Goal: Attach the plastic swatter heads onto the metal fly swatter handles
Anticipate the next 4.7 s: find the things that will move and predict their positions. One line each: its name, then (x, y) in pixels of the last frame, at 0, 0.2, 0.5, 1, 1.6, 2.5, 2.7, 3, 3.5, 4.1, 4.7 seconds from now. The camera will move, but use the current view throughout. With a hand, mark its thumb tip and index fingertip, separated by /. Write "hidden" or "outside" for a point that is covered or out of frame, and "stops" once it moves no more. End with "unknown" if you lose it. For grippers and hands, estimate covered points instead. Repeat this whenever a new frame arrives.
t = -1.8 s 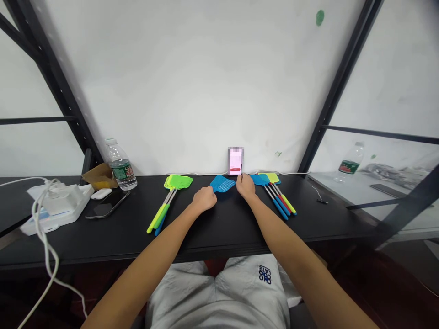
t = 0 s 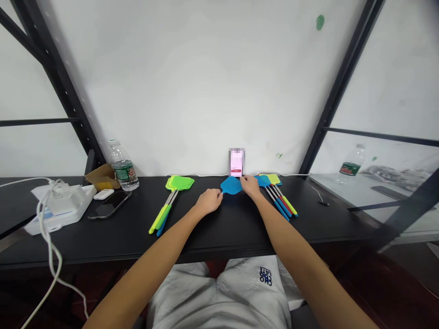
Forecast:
blue plastic swatter head: (231, 186) (231, 186) (232, 186) (233, 185) (233, 183) (230, 184) (230, 185) (234, 189) (235, 191) (246, 186) (236, 194)
right hand: (242, 177)/(241, 184) (242, 177)/(240, 184) (241, 178)/(240, 185) (240, 176)/(240, 185) (241, 173)/(241, 181) (241, 177)/(242, 184) (238, 179)/(240, 185) (238, 179)/(239, 185) (238, 177)/(239, 184) (253, 172)/(251, 180) (228, 180)/(230, 191)

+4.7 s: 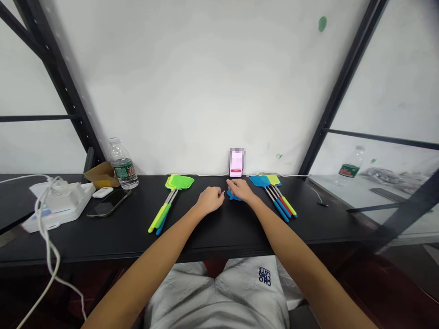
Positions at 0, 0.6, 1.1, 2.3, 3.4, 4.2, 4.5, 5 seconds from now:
metal swatter rod: (226, 191) (226, 189) (231, 183) hidden hidden (236, 185) (241, 184) (241, 183)
right hand: (228, 180)/(230, 191) (226, 180)/(231, 189) (237, 172)/(241, 180) unknown

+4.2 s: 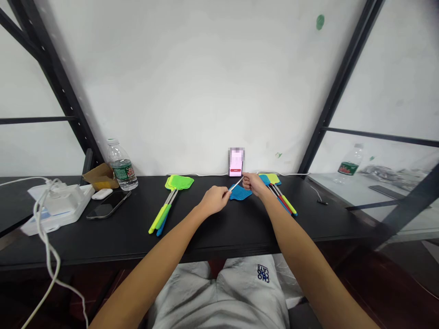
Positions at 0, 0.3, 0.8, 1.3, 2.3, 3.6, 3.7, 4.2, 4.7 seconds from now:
left hand: (230, 193)/(227, 200) (229, 193)/(226, 200) (227, 194)/(223, 198) (218, 198)/(211, 194) (209, 195)/(208, 192) (209, 197)/(212, 194) (210, 197)/(212, 195) (213, 194)/(216, 194) (226, 195)/(223, 196)
right hand: (240, 173)/(249, 178) (256, 170)/(261, 175) (258, 169)/(262, 175) (264, 169)/(266, 175) (256, 176)/(255, 178) (258, 175)/(257, 176) unknown

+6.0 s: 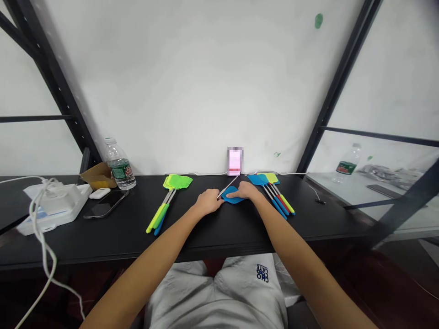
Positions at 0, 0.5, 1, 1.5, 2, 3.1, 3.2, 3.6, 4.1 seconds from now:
blue plastic swatter head: (233, 195) (231, 195) (245, 179) (256, 174) (255, 175) (248, 177) (245, 178) (237, 179) (234, 168)
left hand: (223, 201)/(218, 201) (222, 200)/(218, 200) (223, 193)/(219, 199) (223, 193)/(219, 200) (224, 194)/(220, 201) (224, 195)/(220, 203) (224, 195)/(220, 202) (223, 193)/(219, 200) (221, 186)/(218, 194)
right hand: (228, 197)/(239, 193) (231, 187)/(238, 188) (255, 173)/(253, 177) (267, 167)/(264, 173) (266, 167)/(263, 174) (254, 169)/(256, 175) (248, 170)/(252, 176) (240, 171)/(244, 177) (239, 169)/(241, 176)

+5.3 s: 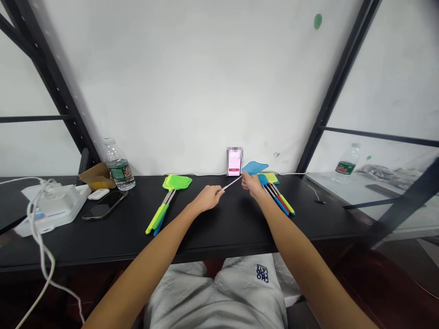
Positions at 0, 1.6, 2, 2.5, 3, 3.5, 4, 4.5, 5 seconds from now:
blue plastic swatter head: (254, 168) (240, 167) (214, 146) (210, 141) (243, 149) (260, 177) stops
metal swatter rod: (233, 182) (224, 181) (210, 170) (215, 170) (253, 173) (273, 191) stops
blue swatter handle grip: hidden hidden (205, 209) (219, 201) (263, 201) (287, 208) (282, 206) stops
left hand: (224, 191)/(221, 198) (222, 186)/(220, 194) (213, 173)/(214, 182) (219, 176)/(221, 181) (224, 188)/(223, 192) (220, 192)/(219, 196) (219, 193)/(217, 196) (185, 189)/(181, 187) (189, 190)/(188, 189)
right hand: (240, 171)/(247, 178) (221, 180)/(223, 194) (210, 194)/(215, 200) (214, 190)/(219, 197) (254, 186)/(262, 197) (277, 198)/(284, 205) (278, 198)/(283, 198) (233, 193)/(237, 196) (212, 189)/(216, 192)

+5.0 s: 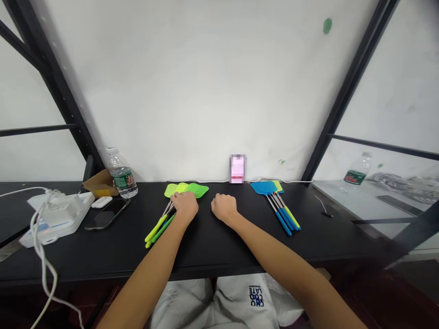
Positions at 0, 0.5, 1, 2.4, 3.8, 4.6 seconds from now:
green fly swatter: (176, 213) (205, 206) (217, 205) (214, 206) (232, 197) (238, 192)
left hand: (191, 200)/(190, 199) (212, 192)/(209, 197) (221, 198)/(222, 205) (222, 202)/(220, 207) (227, 203)/(226, 207) (216, 201)/(214, 204)
right hand: (215, 200)/(218, 202) (214, 191)/(217, 202) (220, 189)/(219, 192) (219, 192)/(223, 202) (239, 181)/(241, 191) (243, 183)/(248, 191)

